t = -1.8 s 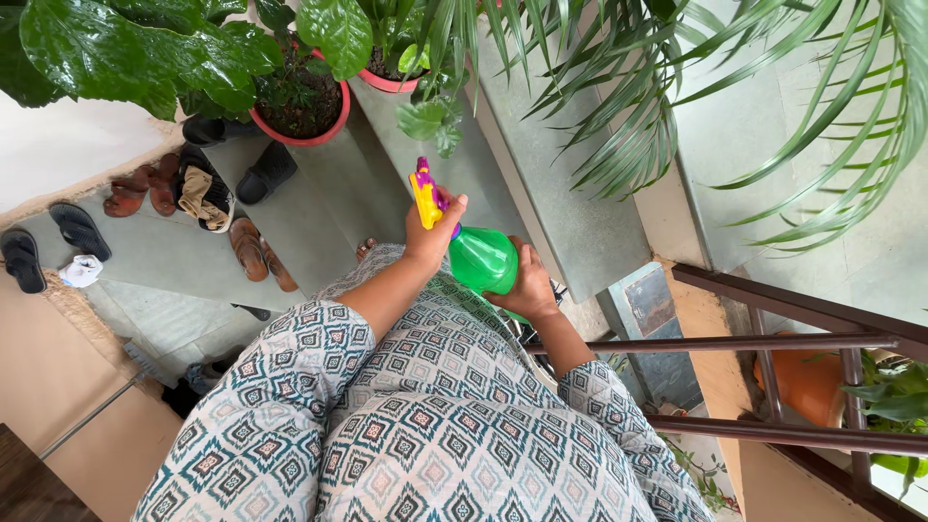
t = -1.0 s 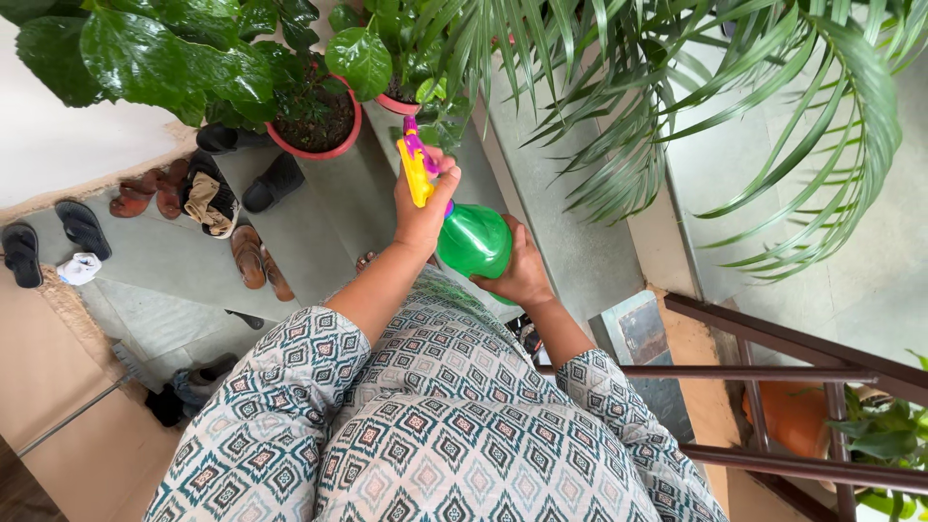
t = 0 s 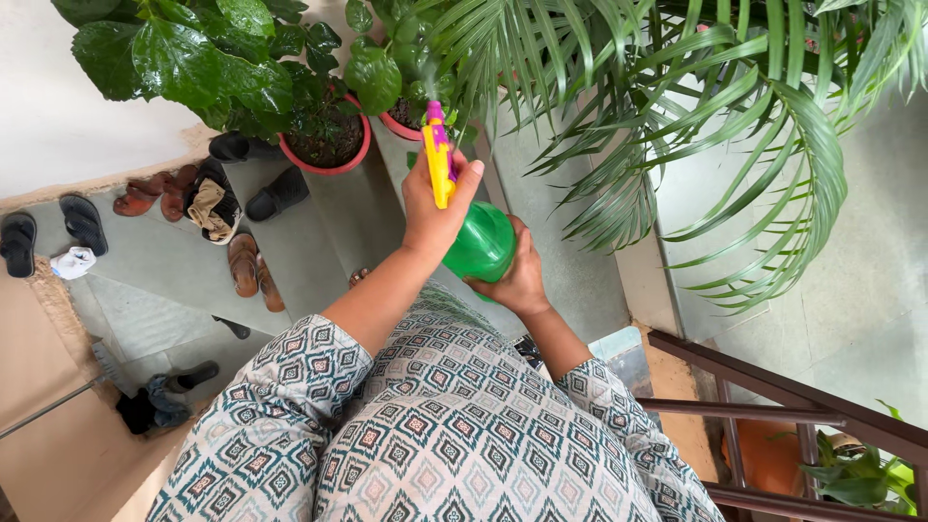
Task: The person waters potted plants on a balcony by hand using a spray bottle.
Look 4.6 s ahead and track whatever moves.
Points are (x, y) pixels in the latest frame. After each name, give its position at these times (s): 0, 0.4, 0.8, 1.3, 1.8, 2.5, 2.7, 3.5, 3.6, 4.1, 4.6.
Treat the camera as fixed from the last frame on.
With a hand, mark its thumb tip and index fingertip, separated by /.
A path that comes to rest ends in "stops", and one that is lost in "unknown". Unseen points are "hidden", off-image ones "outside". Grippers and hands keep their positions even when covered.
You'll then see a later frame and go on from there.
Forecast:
green spray bottle with yellow and purple trigger: (476, 235) (506, 244) (532, 257) (553, 253) (560, 228) (619, 237) (623, 231) (584, 218) (576, 217) (581, 233) (592, 253)
left hand: (479, 166)/(462, 159) (529, 176)/(508, 162) (575, 186)/(553, 165) (601, 187)/(581, 166) (618, 152)/(591, 137) (706, 174)/(690, 133) (703, 169)/(679, 147) (651, 139)/(628, 116) (632, 139)/(604, 126) (640, 163)/(617, 148) (659, 193)/(644, 161)
right hand: (465, 278)/(505, 216) (475, 277)/(529, 221) (491, 285)/(551, 230) (509, 283)/(575, 227) (514, 266)/(581, 203) (559, 266)/(630, 214) (563, 263)/(633, 212) (537, 261)/(604, 203) (533, 261)/(599, 201) (534, 272)/(608, 221) (537, 283)/(613, 239)

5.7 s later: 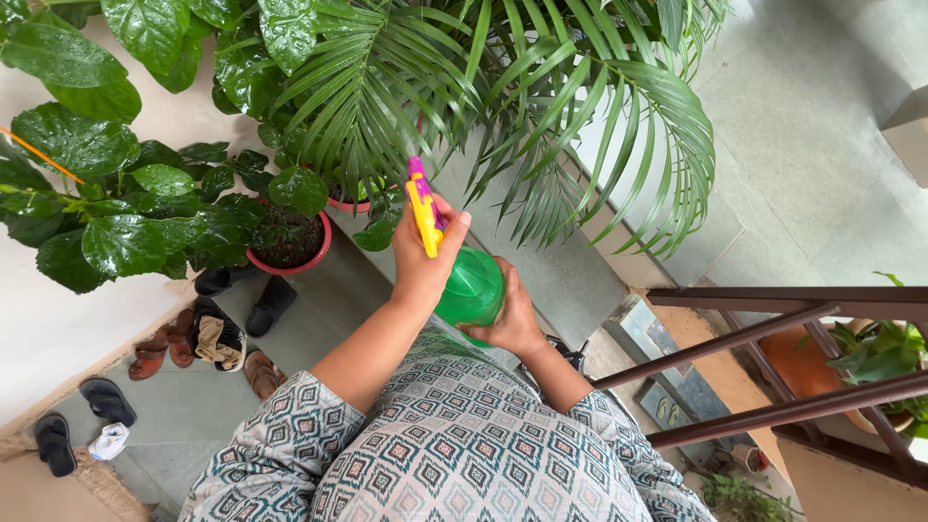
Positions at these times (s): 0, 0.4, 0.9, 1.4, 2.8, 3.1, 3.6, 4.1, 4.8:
green spray bottle with yellow and purple trigger: (464, 278) (483, 280) (501, 292) (537, 302) (561, 326) (567, 339) (538, 308) (520, 262) (547, 247)
left hand: (466, 217)/(445, 206) (499, 220)/(480, 202) (529, 236)/(511, 218) (577, 251)/(559, 238) (631, 286)/(614, 258) (641, 305)/(622, 283) (581, 264)/(564, 249) (562, 203)/(540, 190) (625, 172)/(599, 148)
right hand: (459, 328)/(490, 260) (469, 324)/(513, 263) (472, 326)/(527, 277) (497, 326)/(559, 284) (511, 336)/(581, 308) (519, 343)/(589, 325) (499, 334)/(559, 296) (484, 300)/(539, 249) (502, 279)/(570, 234)

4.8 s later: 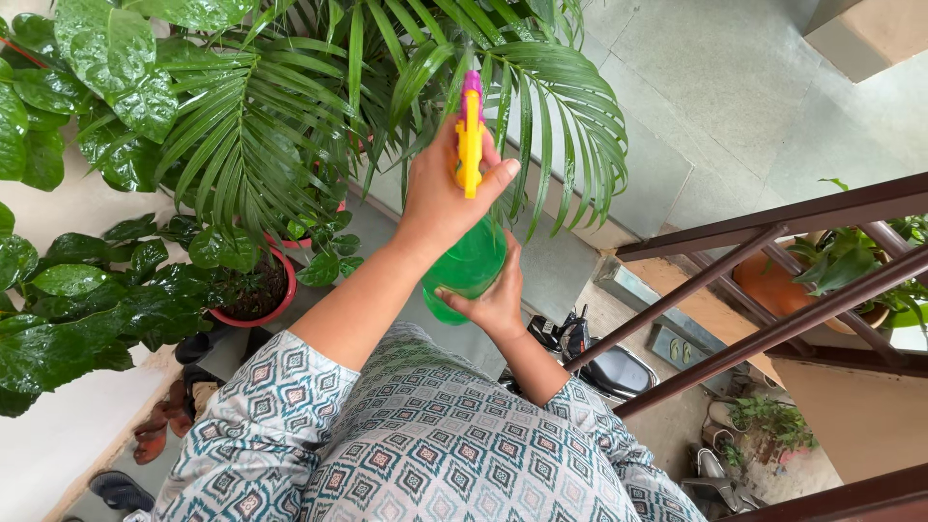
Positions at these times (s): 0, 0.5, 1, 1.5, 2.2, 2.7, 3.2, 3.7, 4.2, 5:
green spray bottle with yellow and purple trigger: (470, 252) (497, 258) (472, 239) (437, 229) (397, 252) (373, 271) (392, 278) (431, 285) (446, 293) (421, 293)
left hand: (515, 164)/(484, 145) (559, 175)/(530, 157) (522, 141)/(491, 122) (471, 121)/(441, 111) (403, 150)/(374, 137) (356, 179)/(328, 180) (388, 192)/(362, 193) (439, 210)/(415, 190) (452, 228)/(431, 207) (416, 226)/(401, 227)
right hand: (441, 291)/(497, 229) (459, 292)/(520, 237) (440, 281)/(500, 218) (413, 276)/(474, 206) (385, 303)/(429, 224) (372, 320)/(402, 238) (386, 326)/(420, 250) (418, 327)/(459, 262) (433, 333)/(472, 275) (420, 339)/(451, 276)

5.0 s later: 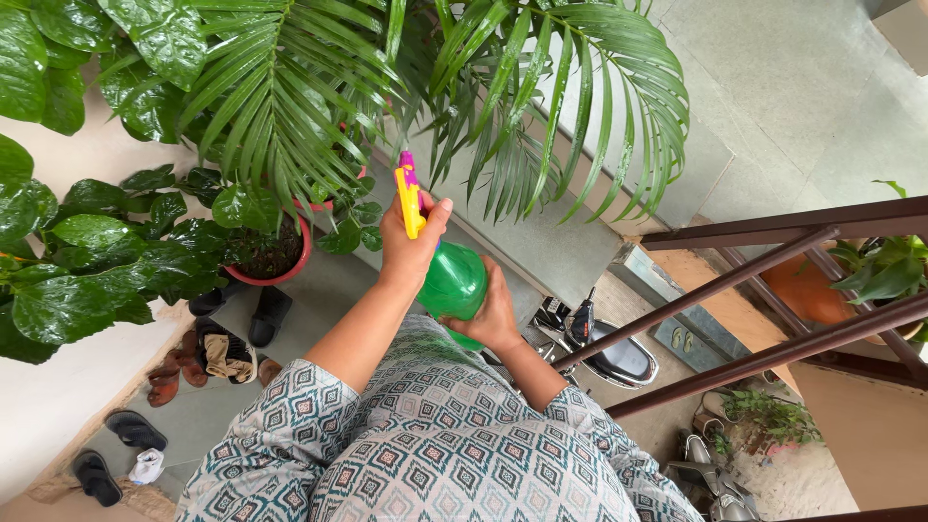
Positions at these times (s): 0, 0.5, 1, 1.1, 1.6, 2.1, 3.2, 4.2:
green spray bottle with yellow and purple trigger: (448, 273) (432, 263) (461, 266) (469, 270) (491, 284) (506, 301) (484, 288) (442, 258)
left hand: (450, 203)/(433, 202) (428, 191)/(413, 194) (476, 200)/(461, 191) (484, 209)/(470, 187) (514, 226)/(503, 201) (536, 246)/(526, 222) (501, 230)/(488, 222) (439, 197)/(424, 197)
right hand: (442, 319)/(479, 257) (430, 310)/(467, 244) (452, 311)/(495, 257) (457, 313)/(503, 262) (473, 323)/(521, 279) (484, 336)/(537, 298) (471, 332)/(520, 283) (440, 306)/(475, 246)

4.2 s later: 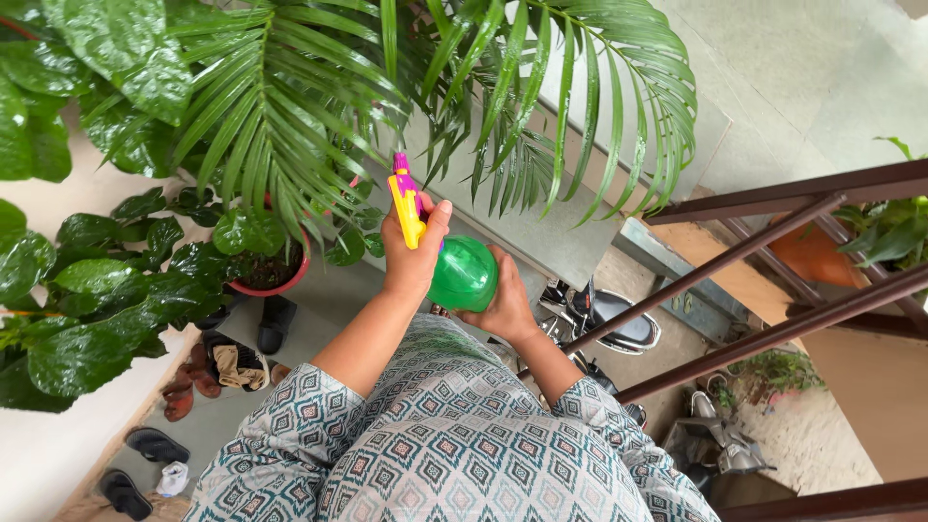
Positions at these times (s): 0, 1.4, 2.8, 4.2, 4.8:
green spray bottle with yellow and purple trigger: (455, 267) (387, 306) (472, 220) outside outside
left hand: (449, 207)/(433, 208) (341, 269)/(331, 273) (492, 129)/(463, 115) outside outside
right hand: (457, 313)/(487, 250) (420, 338)/(409, 269) (454, 269)/(510, 192) outside unknown

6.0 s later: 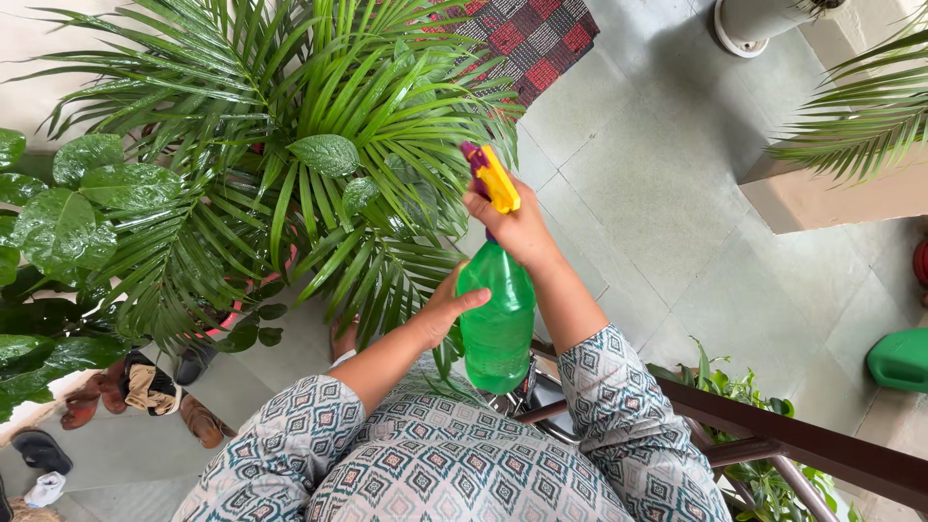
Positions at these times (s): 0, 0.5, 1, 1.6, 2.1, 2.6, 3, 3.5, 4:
green spray bottle with yellow and purple trigger: (496, 283) (521, 268) (496, 247) (462, 224) (495, 243) (524, 293) (536, 316) (546, 325) (517, 309)
left hand: (486, 293)/(488, 265) (506, 275)/(514, 254) (482, 252)/(491, 229) (446, 230)/(457, 207) (483, 247)/(491, 231) (514, 292)/(516, 279) (525, 313)/(526, 302) (536, 326)/(536, 311) (505, 322)/(504, 289)
right hand: (465, 199)/(472, 192) (512, 169)/(522, 168) (482, 141)/(495, 139) (433, 115)/(443, 94) (492, 140)/(501, 122) (526, 199)/(532, 191) (537, 223)/(543, 213) (548, 237)/(553, 229) (489, 229)/(498, 219)

